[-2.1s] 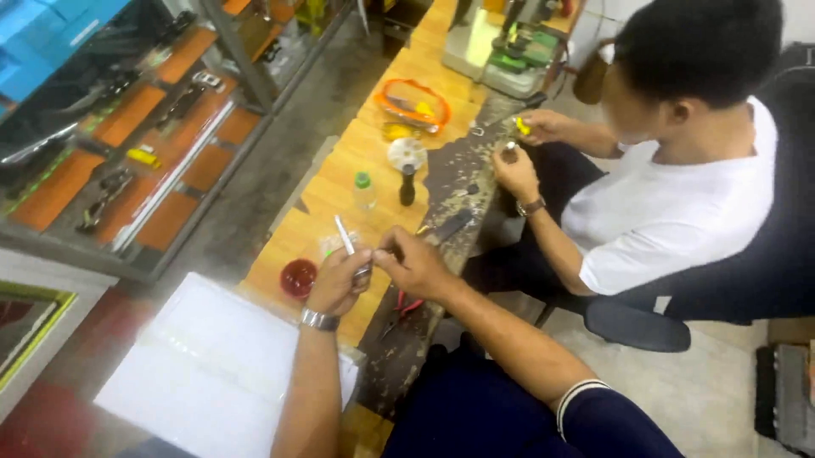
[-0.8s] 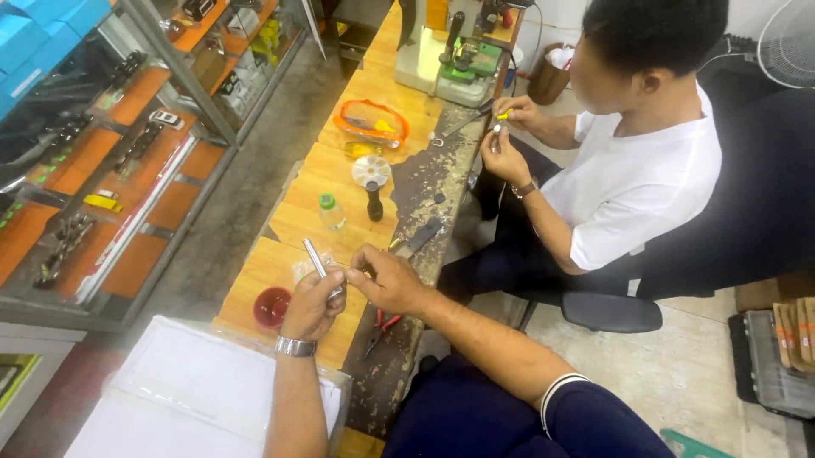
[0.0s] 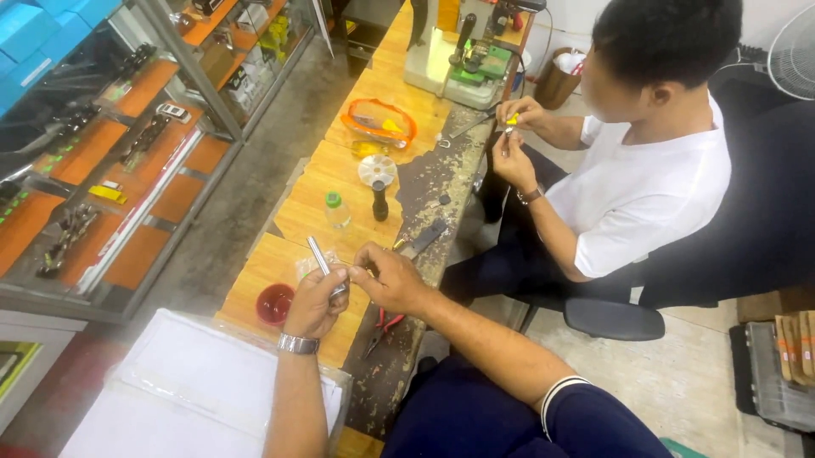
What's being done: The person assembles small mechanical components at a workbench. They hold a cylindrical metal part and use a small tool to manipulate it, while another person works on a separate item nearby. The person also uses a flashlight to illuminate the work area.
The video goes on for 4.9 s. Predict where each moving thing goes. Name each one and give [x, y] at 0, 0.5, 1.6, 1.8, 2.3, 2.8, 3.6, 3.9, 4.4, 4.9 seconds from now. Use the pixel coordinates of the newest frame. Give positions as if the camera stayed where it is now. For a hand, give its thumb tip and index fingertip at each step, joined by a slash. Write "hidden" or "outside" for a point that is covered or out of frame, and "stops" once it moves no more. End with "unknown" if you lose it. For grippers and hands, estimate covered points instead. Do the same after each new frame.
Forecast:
silver cylindrical metal lock part: [325, 266] [325, 266] [325, 266] [327, 264] [327, 263] [322, 264] [311, 265] stops
thin metal pick tool: hidden hidden hidden hidden [359, 284] [359, 285] [343, 291] [341, 290] [337, 285] [346, 282]
left hand: [346, 271]/[350, 271] [346, 271]/[349, 271] [347, 270]/[350, 271] [349, 269]/[352, 272] [350, 268]/[353, 272] [336, 257]/[350, 266] [316, 251]/[336, 264] stops
right hand: [350, 270]/[358, 268] [350, 269]/[358, 267] [349, 270]/[358, 267] [352, 269]/[359, 266] [363, 267]/[360, 263] [365, 265]/[360, 260] [355, 287]/[342, 280] [363, 289]/[343, 278] [351, 290]/[336, 280] [351, 287]/[337, 282]

